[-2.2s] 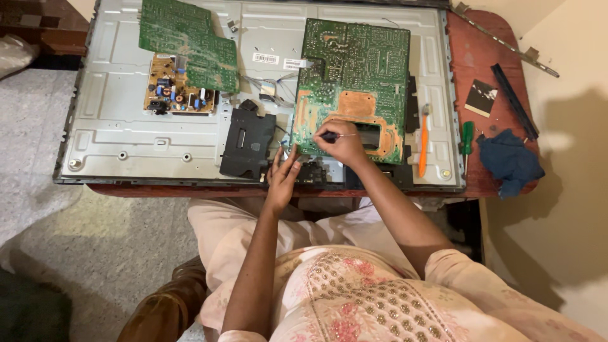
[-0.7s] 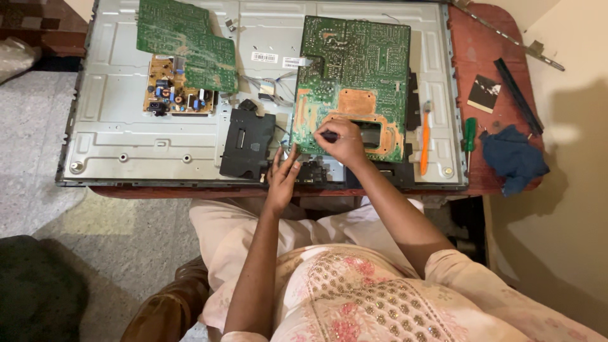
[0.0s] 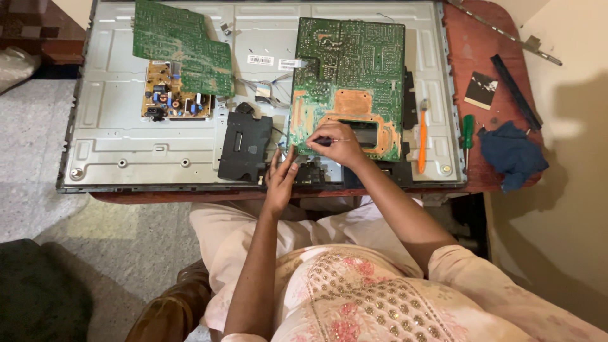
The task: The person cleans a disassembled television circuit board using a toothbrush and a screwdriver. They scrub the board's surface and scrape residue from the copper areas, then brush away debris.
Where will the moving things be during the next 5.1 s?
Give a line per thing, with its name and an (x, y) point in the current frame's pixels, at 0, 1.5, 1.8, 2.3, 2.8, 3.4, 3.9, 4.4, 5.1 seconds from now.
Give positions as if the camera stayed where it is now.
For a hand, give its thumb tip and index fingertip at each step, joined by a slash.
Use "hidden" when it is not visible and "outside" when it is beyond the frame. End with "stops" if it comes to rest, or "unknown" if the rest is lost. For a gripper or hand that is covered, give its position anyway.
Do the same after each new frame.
orange toothbrush: (422, 137) (422, 137) (422, 137) (422, 137) (422, 137) (422, 137) (422, 137) (432, 102) (308, 139)
small black and red screwdriver: (322, 142) (468, 154) (456, 137) (453, 149) (473, 140) (448, 131) (428, 124) (431, 126) (435, 129)
left hand: (294, 166)/(291, 149) (317, 196)/(313, 167) (314, 174)/(312, 154) (322, 167)/(304, 141) (332, 155)/(323, 132) (348, 151)/(353, 152) (334, 153)/(341, 149) (361, 166)/(364, 157) (293, 163)/(296, 154)
right hand: (308, 144)/(310, 140) (457, 150)/(470, 139) (453, 129)/(461, 117) (449, 142)/(455, 133) (459, 135)/(443, 137) (348, 157)/(349, 162) (424, 124)/(433, 129) (422, 125)/(423, 118) (410, 115)/(418, 101)

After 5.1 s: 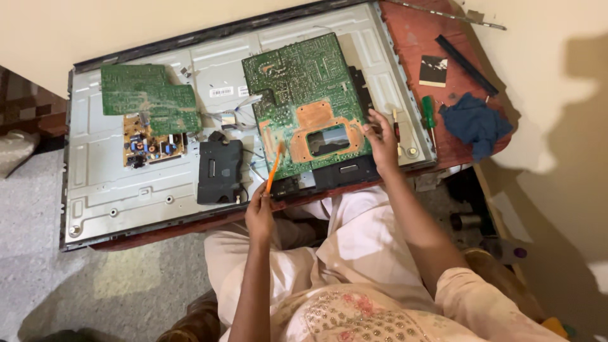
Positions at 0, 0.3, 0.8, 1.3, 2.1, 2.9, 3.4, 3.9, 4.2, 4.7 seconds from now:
orange toothbrush: (274, 169) (283, 171) (275, 171) (271, 164) (298, 141) (265, 111) (278, 170) (271, 176) (268, 175) (309, 175)
left hand: (265, 194)/(267, 185) (274, 194)/(277, 193) (268, 194)/(271, 196) (263, 182)/(267, 184) (285, 159)/(281, 161) (257, 130)/(253, 134) (267, 194)/(263, 196) (263, 202)/(259, 204) (262, 199)/(260, 202) (298, 201)/(295, 201)
right hand: (364, 125)/(369, 109) (357, 135)/(360, 117) stops

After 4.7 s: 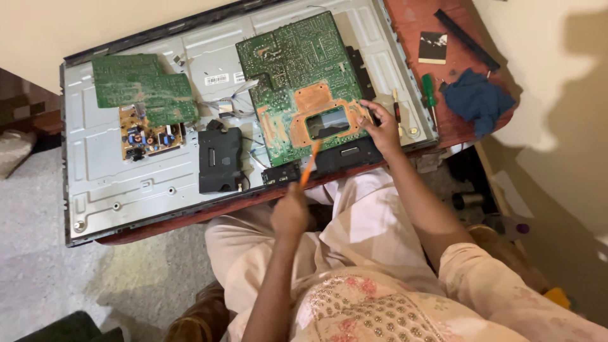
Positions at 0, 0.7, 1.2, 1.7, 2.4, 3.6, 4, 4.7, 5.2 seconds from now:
orange toothbrush: (310, 165) (312, 154) (267, 150) (284, 134) (266, 119) (262, 99) (292, 95) (234, 77) (281, 61)
left hand: (301, 191)/(298, 192) (299, 175)/(294, 182) (262, 172)/(267, 174) (277, 147)/(276, 155) (262, 138)/(260, 146) (255, 118)/(247, 113) (276, 118)/(283, 101) (230, 98)/(228, 84) (275, 88)/(276, 72)

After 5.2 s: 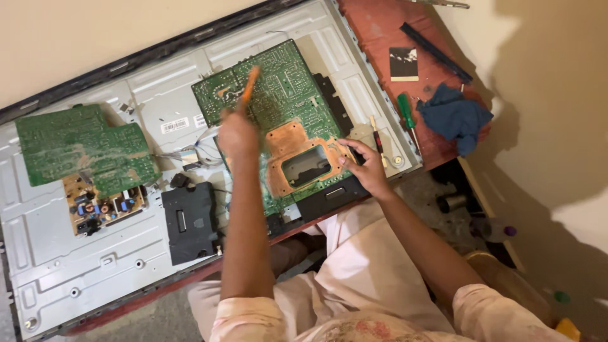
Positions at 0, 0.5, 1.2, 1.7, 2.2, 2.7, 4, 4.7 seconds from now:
orange toothbrush: (247, 92) (283, 85) (280, 138) (237, 169) (227, 145) (261, 198) (269, 173) (261, 163)
left hand: (245, 124)/(244, 105) (272, 113)/(272, 104) (275, 174)/(272, 153) (242, 201)/(234, 183) (233, 170)/(222, 155) (262, 236)/(255, 213) (266, 213)/(264, 189) (259, 198)/(254, 174)

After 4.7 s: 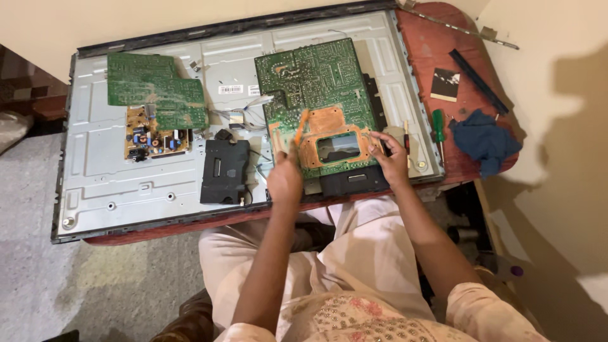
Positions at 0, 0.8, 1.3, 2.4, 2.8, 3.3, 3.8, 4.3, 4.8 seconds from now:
orange toothbrush: (299, 131) (308, 175) (299, 162) (344, 172) (287, 178) (300, 183) (291, 173) (257, 157) (247, 149)
left hand: (288, 161)/(291, 140) (297, 211)/(298, 185) (283, 195)/(288, 175) (319, 205)/(328, 181) (273, 213)/(276, 191) (282, 216)/(290, 193) (273, 211)/(278, 189) (252, 194)/(248, 172) (242, 185)/(237, 163)
right hand: (370, 147)/(372, 134) (369, 146)/(372, 134) (368, 146)/(371, 134) (380, 139)/(383, 123) (378, 140)/(377, 126) stops

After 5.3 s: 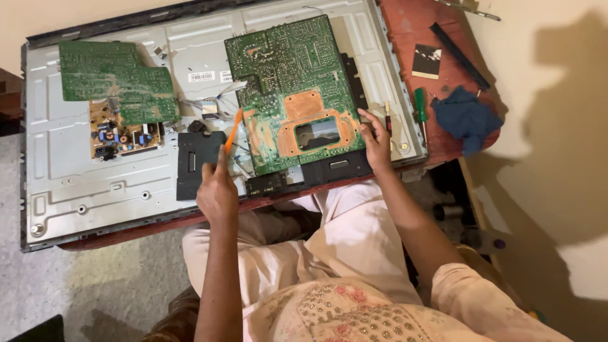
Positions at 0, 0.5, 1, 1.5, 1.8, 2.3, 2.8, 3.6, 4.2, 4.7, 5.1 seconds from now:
orange toothbrush: (232, 135) (226, 126) (230, 113) (243, 105) (246, 127) (247, 106) (238, 118) (242, 106) (260, 167) (252, 136) (249, 102)
left hand: (221, 170)/(221, 146) (216, 160)/(216, 136) (222, 142)/(223, 124) (235, 132)/(234, 115) (237, 155)/(239, 137) (248, 138)/(240, 118) (236, 153)/(232, 132) (238, 141)/(235, 118) (255, 204)/(251, 182) (246, 167)/(245, 148) (249, 130)/(242, 114)

